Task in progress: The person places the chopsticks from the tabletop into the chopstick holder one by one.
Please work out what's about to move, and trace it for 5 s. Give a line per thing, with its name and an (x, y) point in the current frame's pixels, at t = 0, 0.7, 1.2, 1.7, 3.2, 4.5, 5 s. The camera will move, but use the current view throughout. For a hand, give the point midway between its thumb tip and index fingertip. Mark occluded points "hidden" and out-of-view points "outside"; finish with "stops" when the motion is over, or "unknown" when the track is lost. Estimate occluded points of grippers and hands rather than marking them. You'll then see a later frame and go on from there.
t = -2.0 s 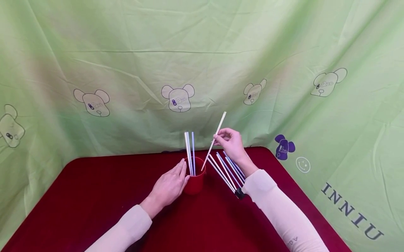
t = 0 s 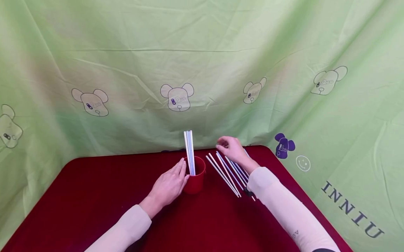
light blue chopstick: (257, 169) (257, 169) (257, 169) (260, 167) (245, 149) (219, 133) (207, 147)
right hand: (221, 146) (252, 153) (260, 163) (266, 165) (250, 143) (224, 128) (210, 144)

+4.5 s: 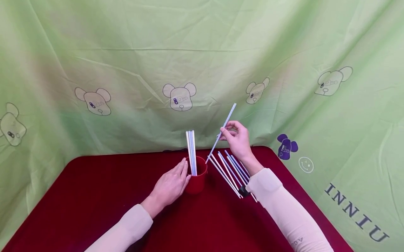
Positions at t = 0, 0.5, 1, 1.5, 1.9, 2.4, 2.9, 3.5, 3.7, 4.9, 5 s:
light blue chopstick: (221, 133) (208, 147) (202, 152) (199, 154) stops
right hand: (226, 128) (212, 144) (205, 153) (201, 154) (201, 154) (211, 152) (236, 150) (252, 158) (256, 162) (264, 169) (264, 169)

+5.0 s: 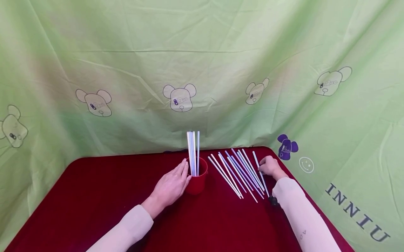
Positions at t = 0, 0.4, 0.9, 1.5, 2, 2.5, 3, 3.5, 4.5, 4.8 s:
mint green chopstick: (261, 174) (262, 168) (252, 161) (235, 150) (221, 139) (211, 146) (205, 151) (201, 154) stops
right hand: (265, 169) (266, 163) (255, 154) (241, 143) (228, 131) (216, 138) (209, 149) (205, 154) (212, 153) (223, 152)

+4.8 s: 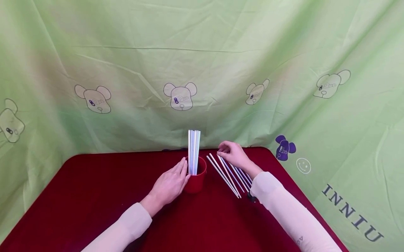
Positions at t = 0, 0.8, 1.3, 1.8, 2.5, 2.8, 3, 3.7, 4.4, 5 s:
off-white chopstick: (252, 170) (252, 170) (252, 170) (252, 170) (252, 170) (255, 171) (256, 168) (254, 164) (235, 151) (225, 140)
right hand: (222, 152) (247, 155) (254, 161) (253, 163) (258, 163) (258, 164) (259, 163) (256, 151) (242, 141) (233, 130)

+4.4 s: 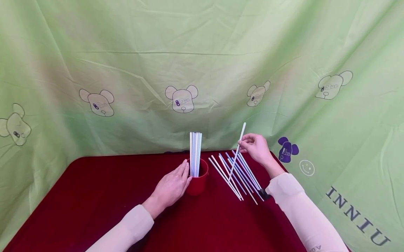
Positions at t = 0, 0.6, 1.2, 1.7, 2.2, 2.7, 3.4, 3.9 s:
off-white chopstick: (237, 153) (226, 142) (223, 137) (212, 148) (205, 154) (202, 155) (197, 155) hidden
right hand: (244, 142) (234, 132) (231, 129) (217, 141) (209, 151) (205, 153) (206, 155) (227, 152)

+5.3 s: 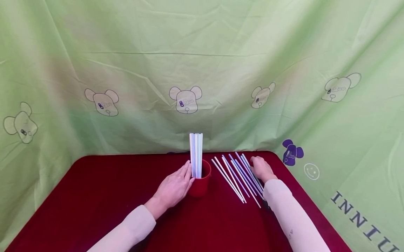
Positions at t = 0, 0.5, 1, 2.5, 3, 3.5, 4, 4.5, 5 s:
pale green chopstick: (254, 174) (254, 174) (258, 173) (241, 156) (234, 146) (228, 140) (219, 146) (212, 151) (207, 155)
right hand: (256, 166) (259, 166) (262, 167) (247, 143) (242, 134) (237, 130) (226, 136) (216, 145) (211, 151)

